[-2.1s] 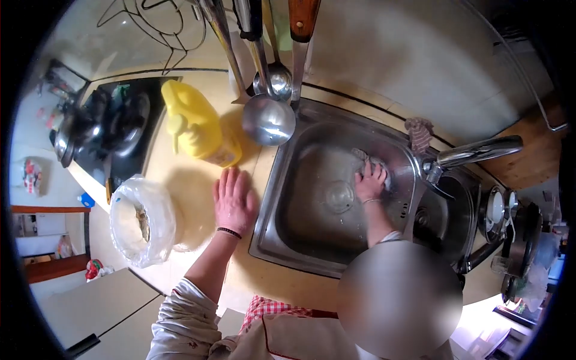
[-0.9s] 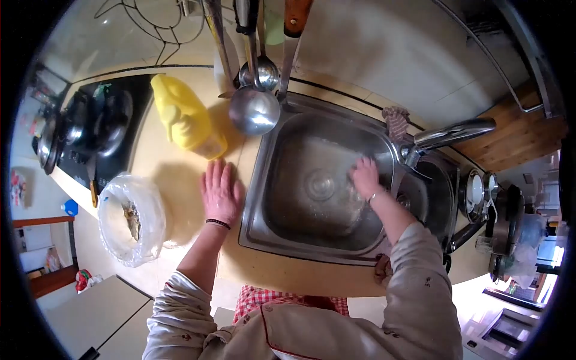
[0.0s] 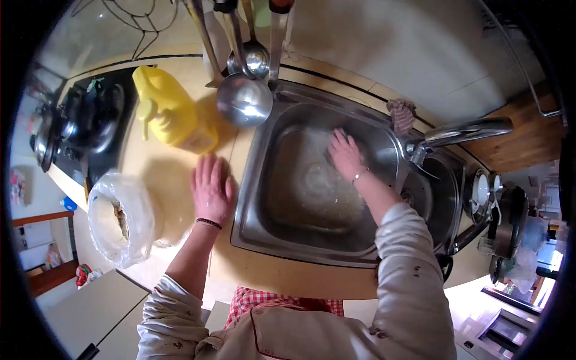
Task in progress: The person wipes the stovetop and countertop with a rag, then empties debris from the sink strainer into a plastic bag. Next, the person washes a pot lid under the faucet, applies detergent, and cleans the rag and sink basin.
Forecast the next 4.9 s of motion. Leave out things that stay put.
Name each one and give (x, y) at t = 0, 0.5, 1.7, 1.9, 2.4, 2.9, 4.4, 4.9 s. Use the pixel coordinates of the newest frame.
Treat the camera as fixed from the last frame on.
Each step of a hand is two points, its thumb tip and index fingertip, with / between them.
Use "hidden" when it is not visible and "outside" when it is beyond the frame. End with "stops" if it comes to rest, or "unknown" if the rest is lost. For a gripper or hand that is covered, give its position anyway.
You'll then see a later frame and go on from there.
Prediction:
grey dishcloth: (335, 148) (356, 158) (345, 157) (343, 172) (388, 156) (378, 194) (312, 116) (263, 183)
right hand: (336, 155)/(332, 147) (354, 169)/(355, 165) (344, 171)/(345, 151) (340, 180)/(341, 168) (384, 167)/(383, 165) (375, 199)/(376, 197) (314, 119)/(320, 112) (247, 188)/(259, 167)

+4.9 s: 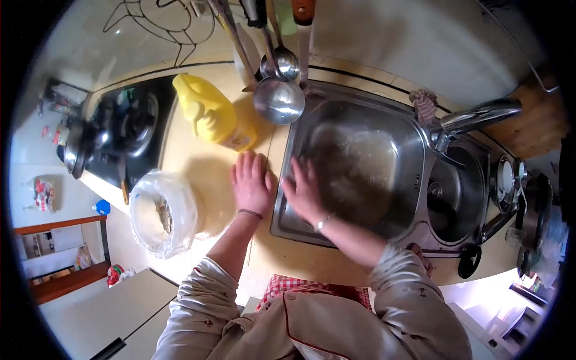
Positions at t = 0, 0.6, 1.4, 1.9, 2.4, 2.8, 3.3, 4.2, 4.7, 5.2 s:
grey dishcloth: (299, 175) (315, 174) (312, 214) (327, 147) (302, 123) (283, 211) (328, 235) (372, 181) (338, 182) (345, 195)
left hand: (268, 174)/(259, 154) (267, 174)/(259, 154) (269, 173)/(262, 155) (269, 173)/(261, 156) (268, 175)/(257, 155) (265, 175)/(257, 158) (280, 257)/(252, 232) (326, 196)/(323, 198) (338, 171)/(352, 171) (345, 173)/(354, 181)
right hand: (285, 180)/(295, 160) (307, 172)/(308, 163) (314, 215)/(307, 202) (327, 154)/(330, 143) (294, 127)/(305, 108) (286, 221)/(288, 194) (339, 244)/(321, 238) (363, 196)/(358, 190) (335, 185)/(345, 176) (345, 202)/(351, 187)

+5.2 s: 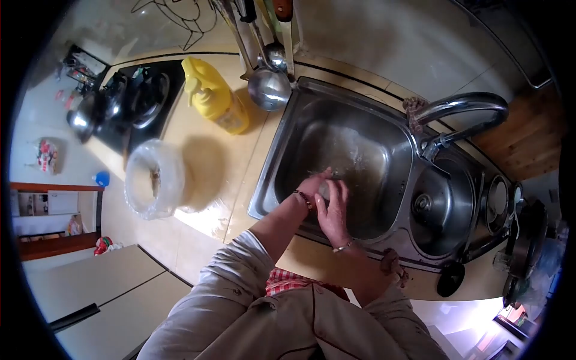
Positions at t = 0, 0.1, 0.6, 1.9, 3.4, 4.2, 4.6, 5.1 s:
grey dishcloth: (325, 187) (330, 183) (343, 186) (350, 198) (251, 191) (279, 113) (248, 191) (323, 186)
yellow detergent bottle: (214, 96) (214, 96) (214, 96) (214, 96) (209, 91) (218, 57) stops
left hand: (328, 167)/(337, 177) (336, 183)/(338, 182) (342, 177)/(337, 176) (313, 183)/(317, 179) (234, 120)/(201, 99) (229, 157)/(216, 134) (221, 190)/(215, 173) (265, 175)/(256, 152)
right hand: (322, 192)/(330, 179) (325, 183)/(333, 176) (348, 169)/(345, 176) (392, 182)/(389, 170) (235, 222)/(228, 205) (280, 103)/(295, 88) (258, 202)/(265, 180) (325, 182)/(327, 182)

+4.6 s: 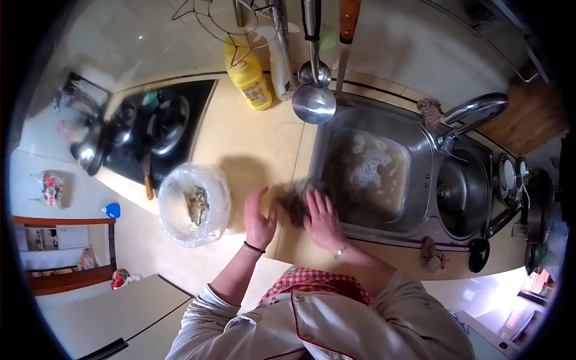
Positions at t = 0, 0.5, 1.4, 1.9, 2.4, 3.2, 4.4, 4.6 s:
grey dishcloth: (299, 203) (365, 189) (362, 81) (376, 94) (399, 75) (387, 114) (376, 161) (376, 161)
pink striped rag: (429, 113) (429, 113) (429, 113) (429, 113) (429, 113) (429, 113) (305, 140) (353, 158)
left hand: (273, 206)/(266, 189) (312, 186)/(302, 165) stops
right hand: (308, 213)/(312, 191) (366, 185)/(366, 185) (357, 95)/(357, 88) (370, 105)/(368, 93) (396, 82)/(395, 73) (403, 116)/(406, 111) (321, 130)/(314, 131) (368, 139)/(357, 138)

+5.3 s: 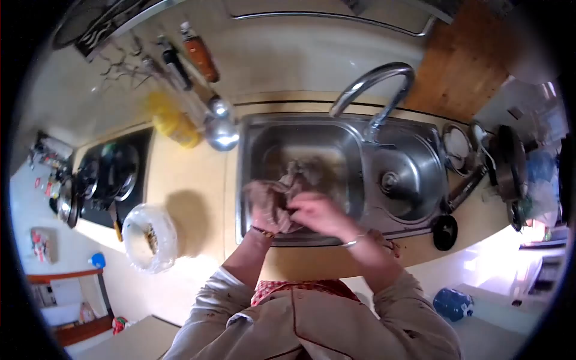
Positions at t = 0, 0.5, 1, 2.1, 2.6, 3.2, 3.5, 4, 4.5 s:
pink striped rag: (275, 202) (307, 174) (313, 153) (304, 164) (311, 159) (313, 152) (316, 156) (207, 163) (208, 164)
left hand: (281, 193)/(290, 184) (313, 159)/(316, 164) (324, 149)/(326, 147) (297, 143)/(313, 150) (313, 148)/(315, 150) (314, 135)/(323, 144) (312, 143)/(312, 147) (198, 161)/(199, 163) (228, 178)/(210, 168)
right hand: (300, 212)/(298, 201) (380, 147)/(379, 148) (343, 142)/(340, 136) (301, 163)/(305, 150) (317, 143)/(315, 149) (311, 147)/(317, 142) (319, 142)/(317, 146) (348, 150)/(350, 153) (301, 192)/(299, 186)

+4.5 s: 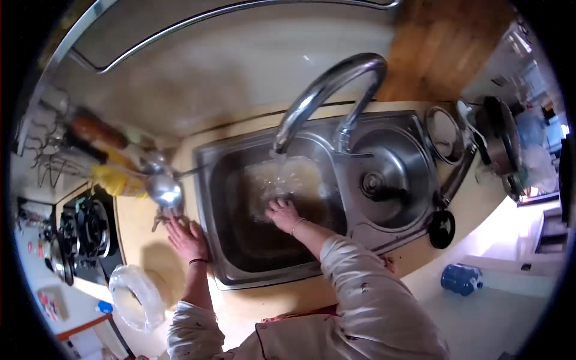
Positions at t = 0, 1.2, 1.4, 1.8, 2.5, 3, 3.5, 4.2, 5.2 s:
pinkish food scraps: (387, 264) (387, 264) (387, 264) (377, 272) (304, 250) (282, 230) (276, 237) (281, 253) (239, 265)
black scouring pad: (391, 193) (391, 193) (391, 193) (391, 193) (391, 193) (391, 193) (396, 182) (414, 174) (469, 211)
left hand: (192, 224)/(171, 217) (192, 222)/(172, 216) (191, 221)/(171, 216) (192, 221)/(172, 215) (281, 226)/(304, 225) (284, 218)/(287, 217) (275, 227)/(273, 235) (280, 244)/(275, 245) (250, 255)/(241, 259)
right hand: (275, 216)/(272, 209) (275, 236)/(279, 224) (277, 236)/(283, 221) (354, 264)/(365, 248) (300, 231)/(303, 232) (371, 188)/(376, 178) (383, 180)/(384, 176) (416, 180)/(410, 185) (453, 188)/(455, 183)

